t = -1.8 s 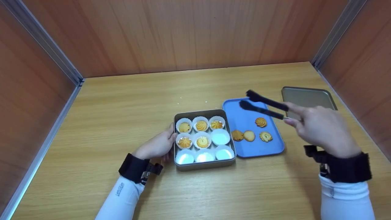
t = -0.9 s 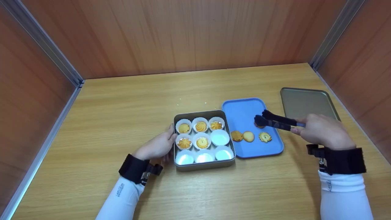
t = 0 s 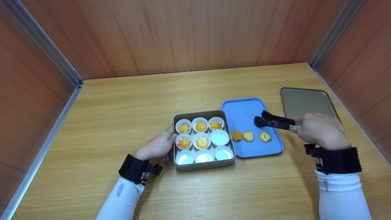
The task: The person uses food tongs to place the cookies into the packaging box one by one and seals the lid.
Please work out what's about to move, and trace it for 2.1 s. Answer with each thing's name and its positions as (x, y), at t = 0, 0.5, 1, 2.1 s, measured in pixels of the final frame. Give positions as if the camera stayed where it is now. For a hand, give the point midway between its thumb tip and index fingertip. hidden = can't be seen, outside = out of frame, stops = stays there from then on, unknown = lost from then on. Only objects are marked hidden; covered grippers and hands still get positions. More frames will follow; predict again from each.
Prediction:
black food tongs: (285, 123) (283, 121) (279, 121) (264, 119)
orange swirl cookie: (260, 122) (255, 118) (255, 117) (233, 114)
right hand: (289, 124) (287, 123) (282, 122) (271, 120)

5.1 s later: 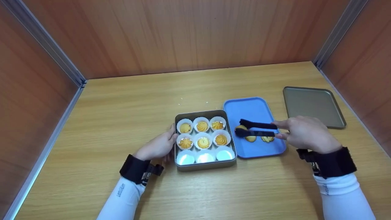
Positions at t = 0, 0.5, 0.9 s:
black food tongs: (268, 130) (272, 125) (277, 119)
round golden-brown cookie: (241, 130) (245, 124) (246, 115)
right hand: (271, 131) (277, 126) (282, 120)

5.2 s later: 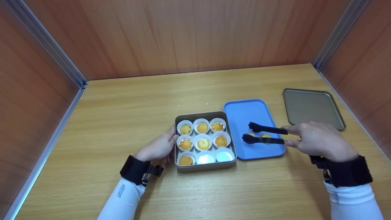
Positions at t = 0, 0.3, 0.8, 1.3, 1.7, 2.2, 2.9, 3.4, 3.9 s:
black food tongs: hidden (277, 137) (279, 133) (279, 128) (280, 125) (280, 124) (276, 123) (258, 131) (239, 146)
round pale cookie: (250, 137) (249, 136) (252, 131) (253, 125) (254, 122) (252, 119) (245, 117) (226, 127) (209, 147)

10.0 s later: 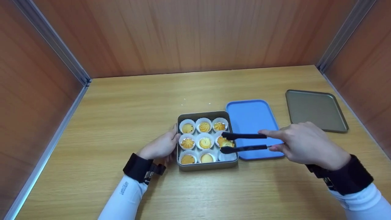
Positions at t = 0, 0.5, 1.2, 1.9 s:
black food tongs: (257, 142) (252, 147) (261, 125) (282, 94)
yellow ridged cookie with dark specks: (227, 145) (225, 153) (226, 157) (226, 157)
right hand: (261, 140) (255, 146) (265, 125) (283, 95)

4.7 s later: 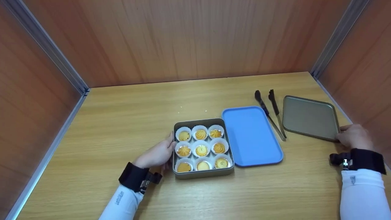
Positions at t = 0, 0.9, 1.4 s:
square metal tin lid: (310, 119) (307, 105) (266, 101)
right hand: (337, 133) (335, 113) (293, 107)

